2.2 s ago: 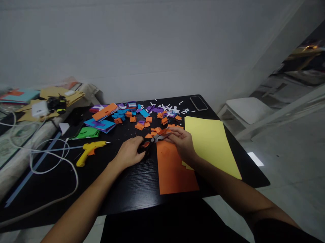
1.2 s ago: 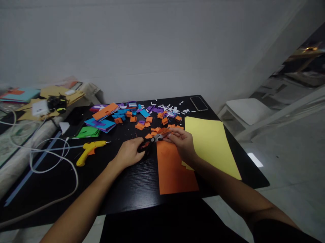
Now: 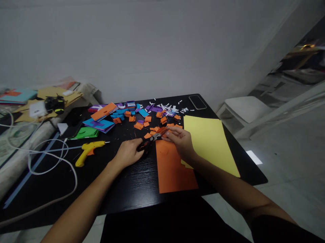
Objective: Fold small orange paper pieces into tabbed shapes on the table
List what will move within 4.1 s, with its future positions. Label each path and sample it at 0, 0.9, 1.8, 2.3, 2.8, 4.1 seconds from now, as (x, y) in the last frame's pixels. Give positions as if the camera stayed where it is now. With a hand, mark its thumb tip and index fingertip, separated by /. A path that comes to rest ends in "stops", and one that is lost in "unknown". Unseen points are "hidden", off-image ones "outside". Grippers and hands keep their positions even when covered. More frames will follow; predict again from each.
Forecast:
black-handled scissors: (153, 138) (142, 134) (144, 132) (153, 136) (155, 138) (155, 139)
folded orange paper strip: (163, 132) (158, 141) (160, 139) (165, 132) stops
left hand: (145, 147)/(141, 150) (152, 146)/(146, 146) (149, 144)/(142, 147) (153, 149)/(142, 151) stops
right hand: (165, 132)/(166, 130) (159, 140)/(160, 139) (159, 141)/(161, 138) (164, 133)/(165, 132) (166, 131)/(170, 128) (165, 131)/(169, 129)

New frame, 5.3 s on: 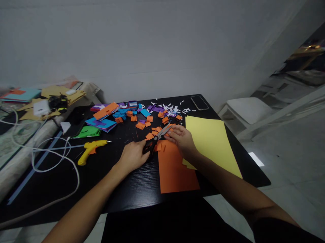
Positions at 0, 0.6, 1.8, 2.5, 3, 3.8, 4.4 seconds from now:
black-handled scissors: (157, 138) (157, 138) (149, 134) stops
folded orange paper strip: (169, 132) (168, 132) (161, 138) (158, 144) stops
left hand: (148, 149)/(144, 150) (149, 149)/(144, 149) (143, 144)/(138, 143) (144, 140)/(142, 142) (154, 145)/(153, 149) (154, 147)/(153, 152) (155, 147)/(154, 144)
right hand: (167, 131)/(171, 129) (167, 131)/(171, 129) (162, 138)/(163, 134) (158, 145)/(159, 142) (155, 147)/(158, 146) (154, 150)/(156, 151) (156, 146)/(156, 144)

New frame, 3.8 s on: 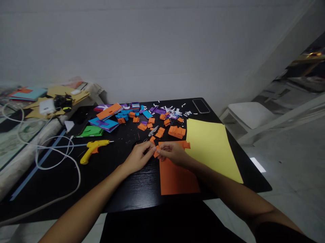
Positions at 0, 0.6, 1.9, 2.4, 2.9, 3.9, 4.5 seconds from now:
folded orange paper strip: (155, 148) (157, 146) (157, 145) (160, 147) (158, 145) (161, 141) (156, 152)
left hand: (156, 148)/(154, 154) (156, 148)/(155, 145) (156, 147)/(155, 146) (156, 148)/(155, 152) (156, 146)/(154, 150) (150, 146)/(151, 145) (150, 142)/(152, 140)
right hand: (155, 152)/(158, 153) (157, 148)/(157, 146) (156, 151)/(159, 142) (158, 152)/(160, 141) (157, 150)/(161, 143) (161, 143)/(165, 141) (156, 153)/(160, 149)

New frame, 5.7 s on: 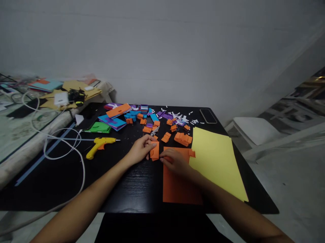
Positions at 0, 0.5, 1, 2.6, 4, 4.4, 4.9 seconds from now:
yellow hot glue gun: (101, 142) (101, 142) (101, 142) (105, 140) (133, 134) (131, 135) (133, 138)
folded orange paper strip: (155, 153) (155, 154) (156, 160) (156, 161) (152, 158) (149, 154) (148, 153)
left hand: (157, 143)/(155, 142) (154, 138)/(152, 140) (157, 153)/(158, 152) (111, 144)/(101, 149) (142, 137)/(141, 141) (138, 138)/(138, 145) (138, 141)/(140, 150)
right hand: (161, 159)/(158, 159) (155, 171)/(151, 160) (174, 149)/(176, 152) (158, 160)/(161, 159) (159, 164)/(154, 164) (157, 160)/(150, 160) (156, 160)/(147, 157)

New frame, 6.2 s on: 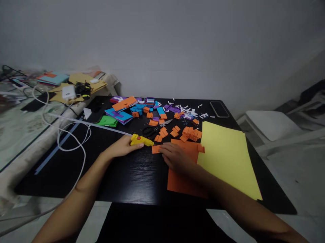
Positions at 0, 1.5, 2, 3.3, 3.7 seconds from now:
yellow hot glue gun: (139, 140) (136, 139) (139, 142) (130, 137) (122, 126)
left hand: (144, 146)/(146, 143) (141, 145)/(142, 143) (144, 147)/(144, 146) (136, 141)/(131, 145) (129, 128)/(122, 135)
right hand: (164, 155)/(157, 153) (164, 154)/(159, 154) (163, 154)/(159, 152) (164, 154)/(159, 150) (173, 153)/(167, 144)

